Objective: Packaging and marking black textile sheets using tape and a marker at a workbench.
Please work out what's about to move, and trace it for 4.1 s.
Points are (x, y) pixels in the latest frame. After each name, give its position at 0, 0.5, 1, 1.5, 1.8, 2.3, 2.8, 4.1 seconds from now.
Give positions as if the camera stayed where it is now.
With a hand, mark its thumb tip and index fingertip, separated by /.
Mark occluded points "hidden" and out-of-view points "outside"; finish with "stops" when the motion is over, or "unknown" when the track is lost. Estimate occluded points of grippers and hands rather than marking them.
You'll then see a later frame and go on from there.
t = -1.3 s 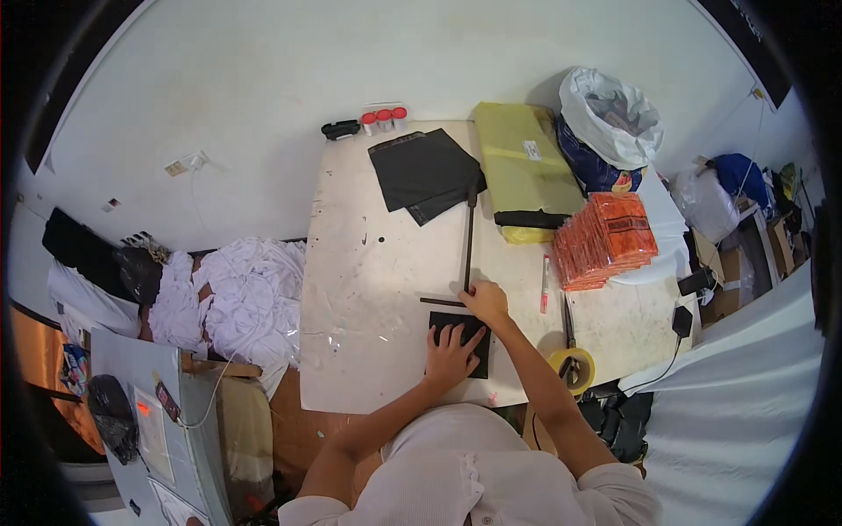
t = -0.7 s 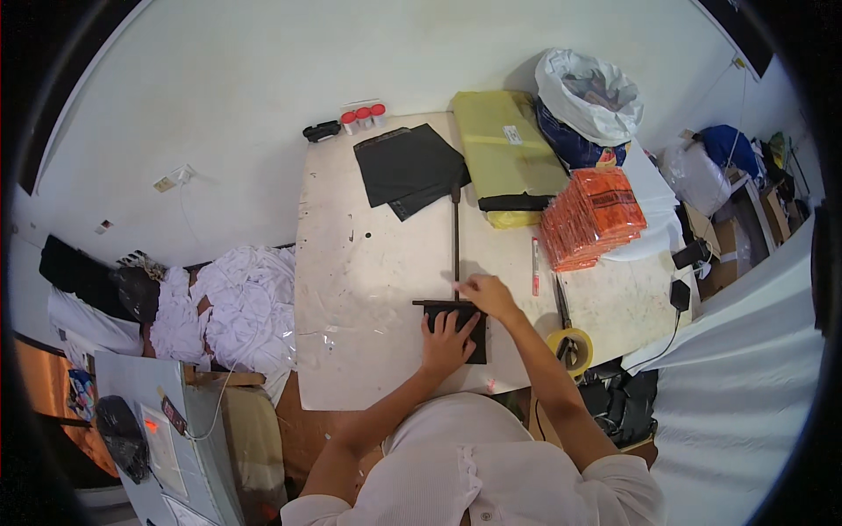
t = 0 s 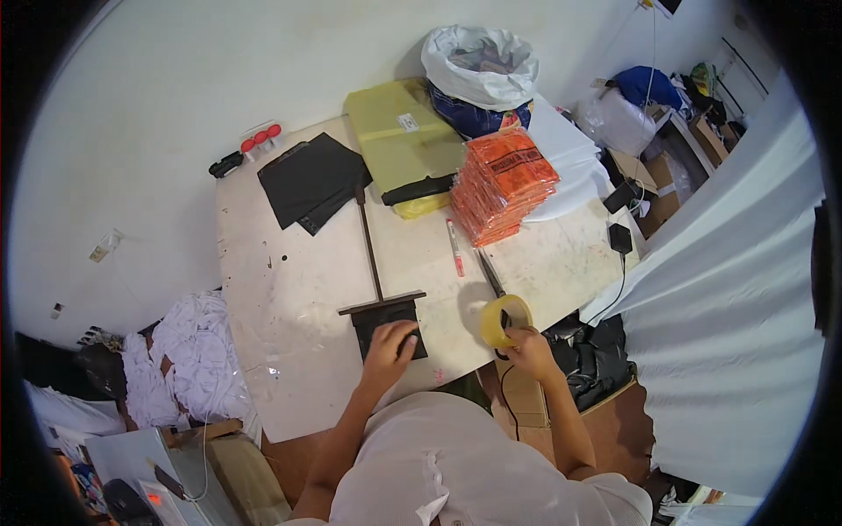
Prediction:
yellowish packing tape roll: (505, 322) (445, 310) (448, 334) (446, 324) (446, 323) (452, 321) (445, 322) (443, 327)
left hand: (411, 341)/(414, 323) (450, 356)/(445, 329) (444, 375)/(446, 348) (429, 342)/(442, 327) (427, 352)/(437, 326) (436, 358)/(450, 341) (420, 354)/(443, 335) (432, 366)/(441, 347)
right hand: (507, 347)/(505, 336) (450, 355)/(448, 337) (442, 368)/(442, 355) (448, 361)/(438, 344) (445, 385)/(437, 351) (456, 380)/(448, 355) stops

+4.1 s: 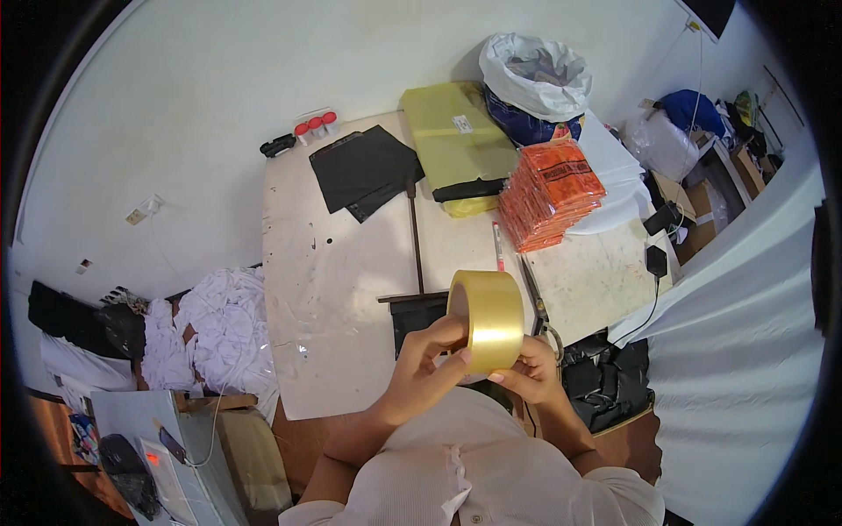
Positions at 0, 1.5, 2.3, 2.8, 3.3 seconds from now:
yellowish packing tape roll: (485, 321) (470, 342) (461, 352) (458, 348) (470, 328)
left hand: (473, 355)/(482, 339) (449, 379)/(455, 366) (437, 375)/(435, 363) (428, 379)/(434, 366) (433, 341)/(439, 330)
right hand: (489, 374)/(483, 350) (478, 388)/(467, 362) (475, 398)/(462, 375) (474, 396)/(459, 371) (480, 367)/(470, 344)

